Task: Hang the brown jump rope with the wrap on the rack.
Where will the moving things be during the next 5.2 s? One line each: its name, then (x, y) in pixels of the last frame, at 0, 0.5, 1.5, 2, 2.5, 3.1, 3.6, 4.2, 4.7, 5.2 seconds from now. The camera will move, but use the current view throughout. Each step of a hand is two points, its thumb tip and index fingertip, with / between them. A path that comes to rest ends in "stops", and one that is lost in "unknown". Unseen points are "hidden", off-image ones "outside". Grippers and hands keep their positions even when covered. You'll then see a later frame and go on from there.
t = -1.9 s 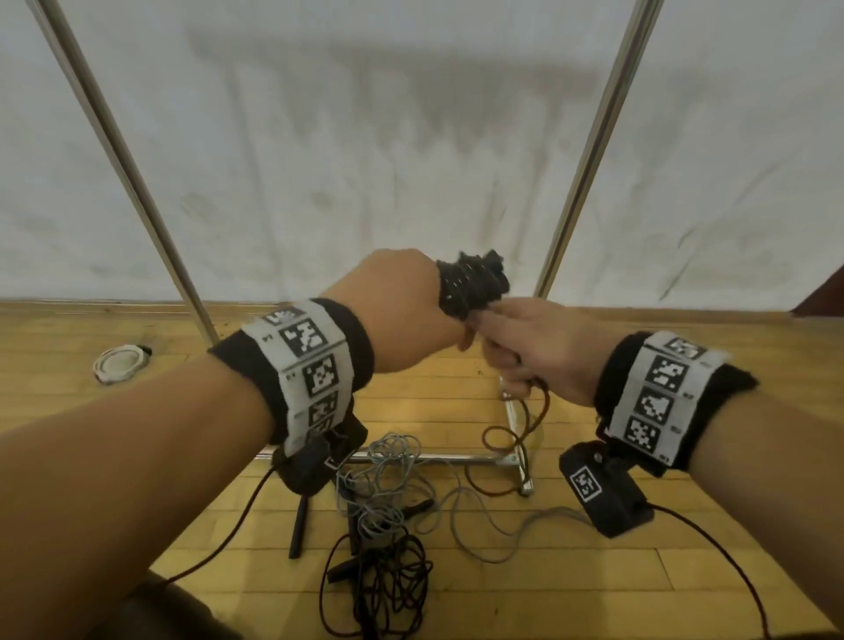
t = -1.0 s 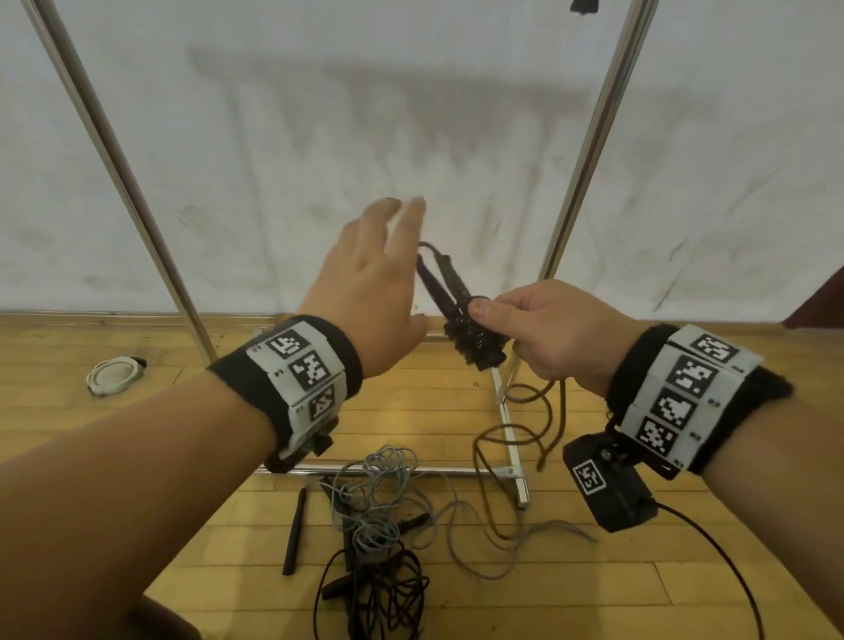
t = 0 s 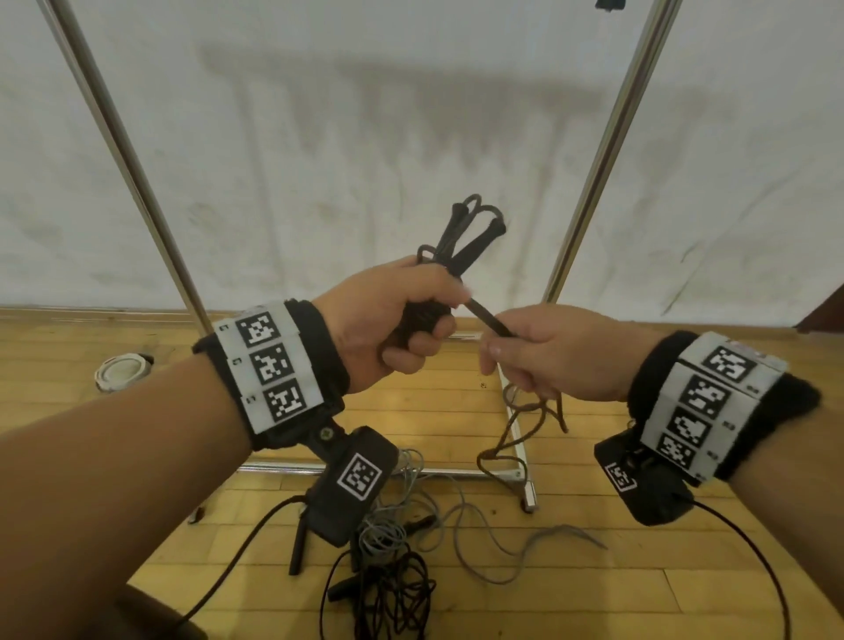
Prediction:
brown jump rope: (429, 301) (454, 388) (461, 422) (407, 310) (454, 402) (400, 319) (416, 339) (428, 417) (410, 361) (408, 355)
left hand: (469, 296)/(450, 294) (448, 420)/(433, 397) (465, 446)/(442, 429) (440, 342)/(433, 322) (468, 412)/(424, 429) (440, 286)/(436, 315) (430, 355)/(430, 352) (490, 402)/(481, 405) (440, 357)/(444, 358) (436, 328)/(438, 337)
right hand: (482, 338)/(482, 368) (464, 357)/(480, 371) (464, 352)/(472, 363) (459, 371)/(469, 397) (453, 352)/(457, 356) (467, 390)/(475, 415) (435, 336)/(450, 349) (467, 383)/(463, 391) (438, 326)/(426, 344) (469, 305)/(471, 284)

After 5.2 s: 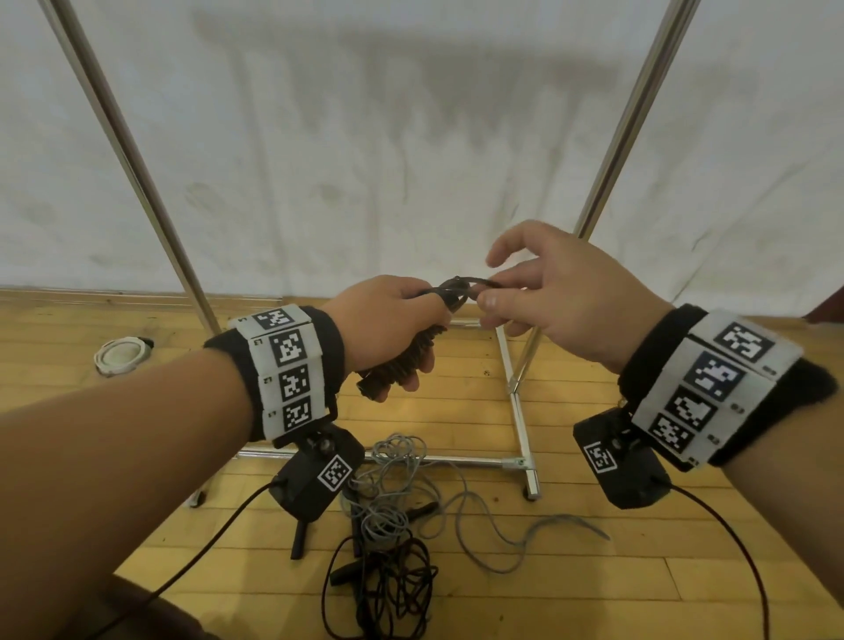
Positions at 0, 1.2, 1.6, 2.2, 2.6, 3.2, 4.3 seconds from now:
brown jump rope: (415, 343) (418, 339) (411, 333) (421, 318) (420, 320) (417, 327) (415, 340)
left hand: (445, 315)/(446, 324) (443, 295)/(436, 326) (444, 272)/(442, 330) (445, 255)/(448, 307) (445, 261)/(448, 310) (444, 276)/(449, 318) (457, 333)/(452, 308)
right hand: (481, 291)/(483, 270) (459, 288)/(462, 277) (451, 292)/(460, 273) (473, 277)/(459, 258) (480, 268)/(472, 264) (476, 274)/(467, 270) (475, 289)/(458, 269)

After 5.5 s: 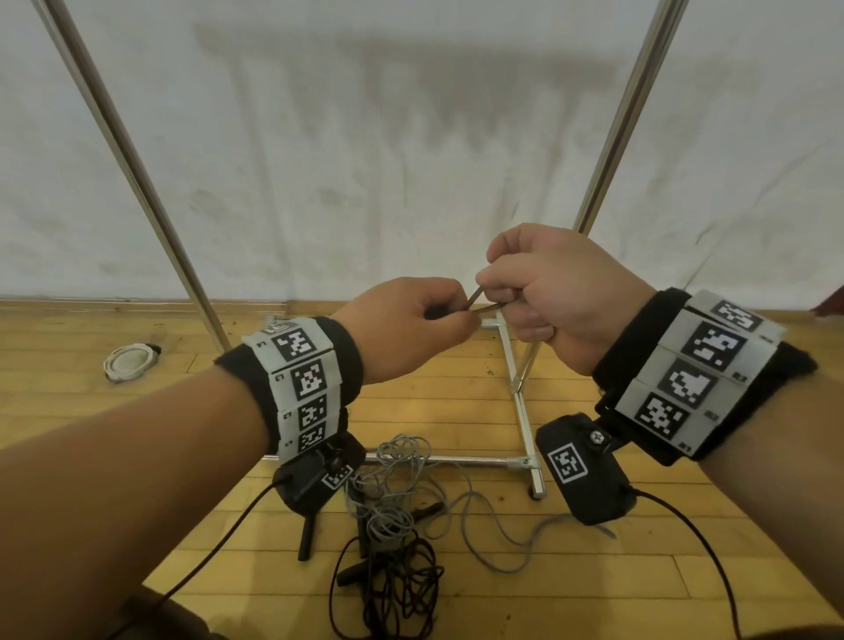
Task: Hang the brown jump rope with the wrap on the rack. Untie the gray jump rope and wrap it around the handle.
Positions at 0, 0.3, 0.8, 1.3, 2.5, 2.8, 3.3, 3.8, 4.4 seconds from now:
brown jump rope: (446, 311) (441, 305) (427, 346) (423, 226) outside outside outside stops
loose gray jump rope: (414, 475) (414, 475) (414, 475) (414, 475) (414, 475) (414, 475) (414, 475) (414, 475) (407, 409)
left hand: (475, 313)/(456, 335) (469, 309)/(451, 334) (460, 285)/(471, 329) (449, 153)/(444, 166) outside outside (448, 283)/(447, 291) (426, 494)/(424, 499) (396, 479)/(402, 475)
right hand: (484, 283)/(485, 267) (488, 254)/(494, 231) (458, 268)/(443, 291) (443, 134)/(434, 153) outside outside (501, 177)/(513, 211) (480, 453)/(491, 461) (432, 482)/(432, 455)

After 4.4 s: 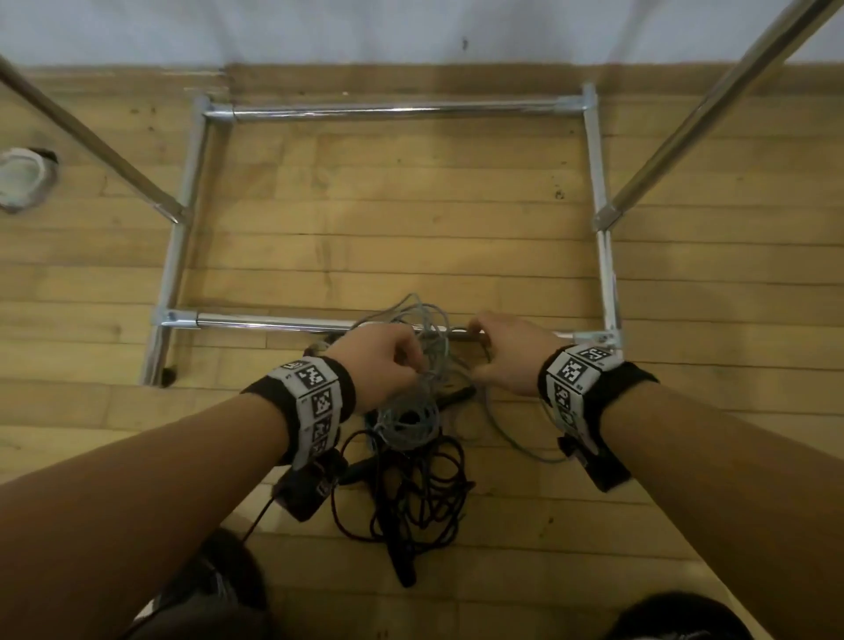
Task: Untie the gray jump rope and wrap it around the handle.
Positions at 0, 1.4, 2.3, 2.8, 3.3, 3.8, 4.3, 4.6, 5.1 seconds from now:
coiled gray jump rope: (406, 418) hidden (618, 172) (417, 399) stops

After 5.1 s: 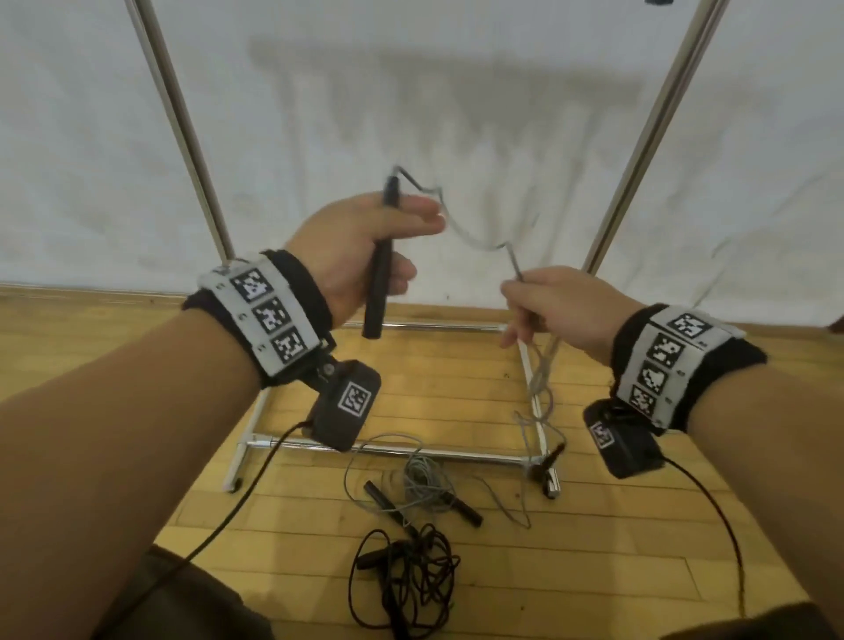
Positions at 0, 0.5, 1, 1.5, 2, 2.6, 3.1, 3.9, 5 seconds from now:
loose gray jump rope: (494, 264) (478, 266) (501, 339) (442, 274) (500, 350) (508, 321) (523, 324) (540, 313) (541, 301)
left hand: (421, 219)/(424, 216) (420, 171)/(378, 191) (455, 239)/(467, 232) (320, 167)/(321, 189) (517, 292)/(522, 297) (368, 228)/(375, 247) (515, 279)/(520, 250) (315, 224)/(339, 235) (333, 323)/(324, 312)
right hand: (503, 285)/(514, 325) (517, 316)/(547, 344) (527, 292)/(529, 318) (588, 368)/(618, 399) (521, 305)/(520, 324) (579, 330)/(585, 353) (548, 243)/(528, 266) (606, 239)/(596, 267) (642, 140)/(617, 174)

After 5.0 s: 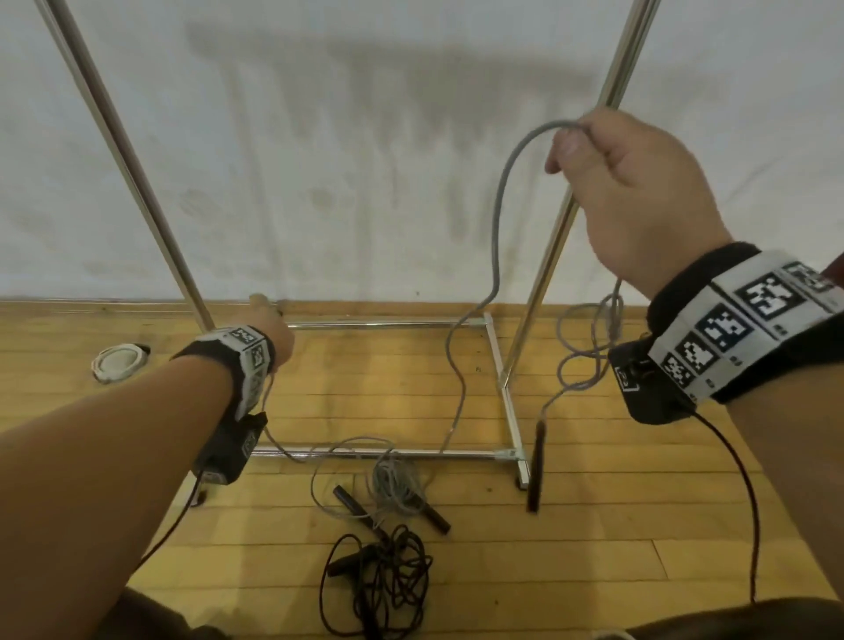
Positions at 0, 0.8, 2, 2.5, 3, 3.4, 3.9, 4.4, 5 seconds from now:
loose gray jump rope: (494, 297) (434, 337) (411, 338) (411, 338) (425, 350) (431, 345) (422, 354) (421, 359) (343, 371)
left hand: (288, 326)/(279, 316) (372, 242)/(367, 262) (372, 230)/(360, 252) (316, 302)/(324, 293) (446, 292)/(445, 315) (434, 278)/(444, 311) (441, 307)/(458, 316) (438, 293)/(421, 306) (323, 267)/(316, 285)
right hand: (576, 128)/(557, 164) (485, 332)/(498, 353) (493, 360)/(494, 368) (494, 337)/(493, 349) (465, 332)/(467, 338) (472, 328)/(493, 341) (453, 312)/(447, 270) (448, 316)/(449, 300) (531, 365)/(531, 362)

